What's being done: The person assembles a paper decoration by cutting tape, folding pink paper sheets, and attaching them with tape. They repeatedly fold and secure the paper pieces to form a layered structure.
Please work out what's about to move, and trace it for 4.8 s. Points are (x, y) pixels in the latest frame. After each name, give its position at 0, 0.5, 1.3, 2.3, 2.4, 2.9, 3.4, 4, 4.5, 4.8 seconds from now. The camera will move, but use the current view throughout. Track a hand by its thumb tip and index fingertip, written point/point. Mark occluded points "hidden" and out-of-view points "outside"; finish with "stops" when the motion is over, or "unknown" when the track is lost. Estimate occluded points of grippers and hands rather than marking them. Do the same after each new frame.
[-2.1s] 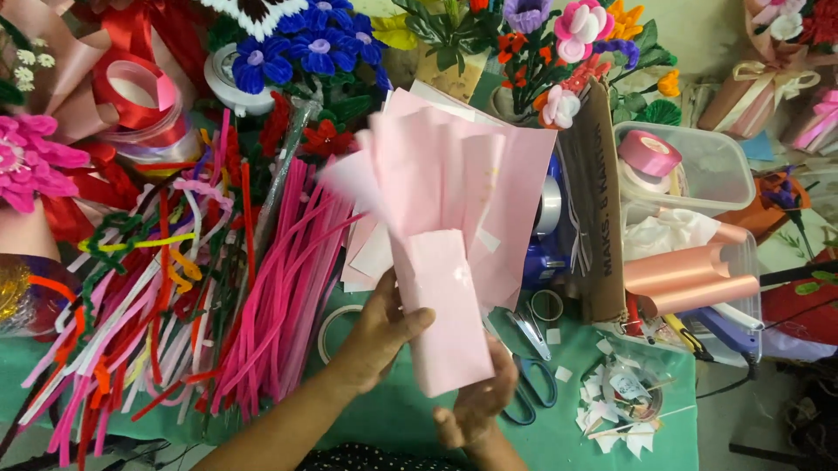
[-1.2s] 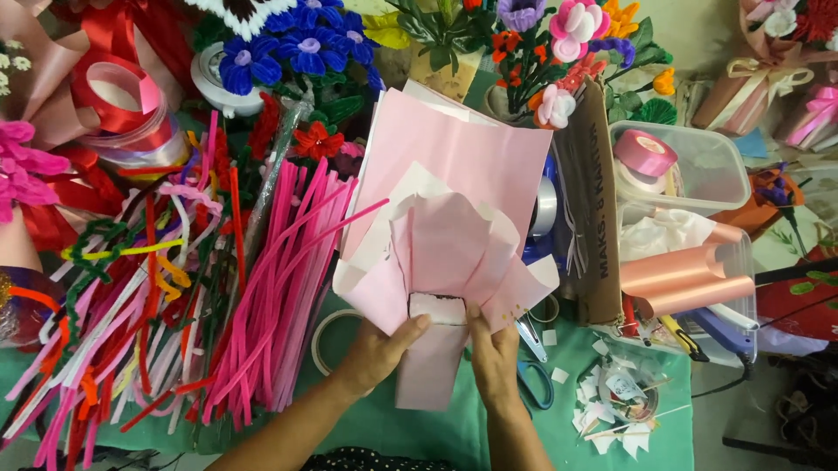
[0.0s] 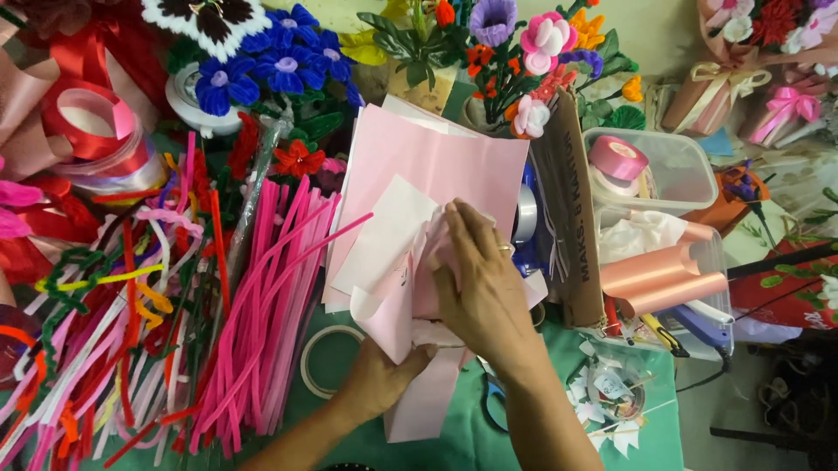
pleated pink paper bouquet wrapper: (422, 318) (433, 323) (394, 277) (365, 269) (368, 271) (465, 279) (494, 274) (498, 274) (503, 271) (461, 242)
pink paper sheet with red dots: (386, 233) (386, 233) (386, 233) (386, 233) (386, 233) (386, 233) (386, 233) (421, 295) (403, 328) (359, 307)
blue-handled scissors: (494, 390) (494, 390) (494, 390) (488, 354) (491, 356) (532, 396) stops
left hand: (433, 343)/(421, 335) (431, 351)/(400, 360) (383, 307)/(363, 270) (343, 290)/(314, 251) (344, 290)/(310, 248) (434, 298)/(421, 304) (400, 259)/(376, 227) (398, 282)/(389, 269) (351, 314)/(354, 318) (314, 291)/(295, 290)
right hand: (436, 255)/(449, 204) (466, 224)/(470, 227) (449, 335)/(455, 296) (479, 360)/(486, 343) (485, 361)/(491, 344) (483, 378)/(490, 319) (487, 336)/(478, 309) (484, 330)/(479, 304) (489, 323)/(486, 293) (456, 281)/(475, 256)

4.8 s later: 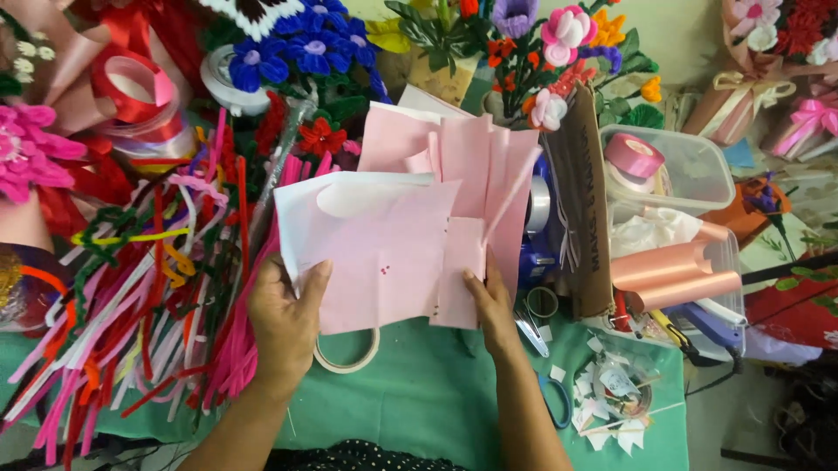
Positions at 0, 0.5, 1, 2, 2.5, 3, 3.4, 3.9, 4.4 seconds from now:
pink paper sheet with red dots: (373, 255) (399, 260) (390, 240) (386, 307) (383, 323) (387, 312) (399, 311) (425, 309) (442, 377)
left hand: (328, 263)/(310, 261) (356, 260)/(341, 252) (360, 272)/(300, 224) (369, 336)/(365, 292) (355, 338)/(358, 302) (357, 327)/(348, 293) (352, 318)/(361, 297) (389, 301)/(401, 283) (432, 383)/(451, 367)
right hand: (465, 268)/(485, 247) (452, 275)/(450, 261) (456, 263)/(450, 255) (421, 324)/(420, 331) (428, 318)/(436, 275) (432, 300)/(438, 312) (446, 296)/(460, 312) (480, 303)/(482, 294) (457, 390)/(455, 370)

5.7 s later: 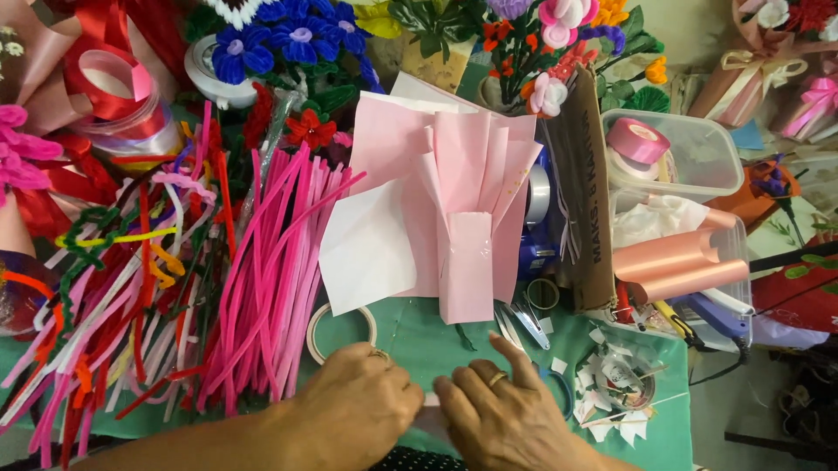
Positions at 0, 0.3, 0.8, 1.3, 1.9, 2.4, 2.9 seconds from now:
pink paper sheet with red dots: (429, 408) (431, 393) (380, 310) (380, 289) (407, 330) (332, 304) (265, 324)
left hand: (397, 406)/(395, 410) (388, 414)/(394, 407) (314, 303)/(334, 280) (315, 294)/(334, 276) (315, 359)/(338, 278) (315, 328)/(295, 285) (247, 338)/(216, 279)
right hand: (447, 397)/(454, 397) (461, 395)/(461, 406) (533, 323)/(527, 327) (459, 302)/(448, 284) (468, 337)/(464, 322) (457, 366)/(452, 344) (369, 382)/(353, 343)

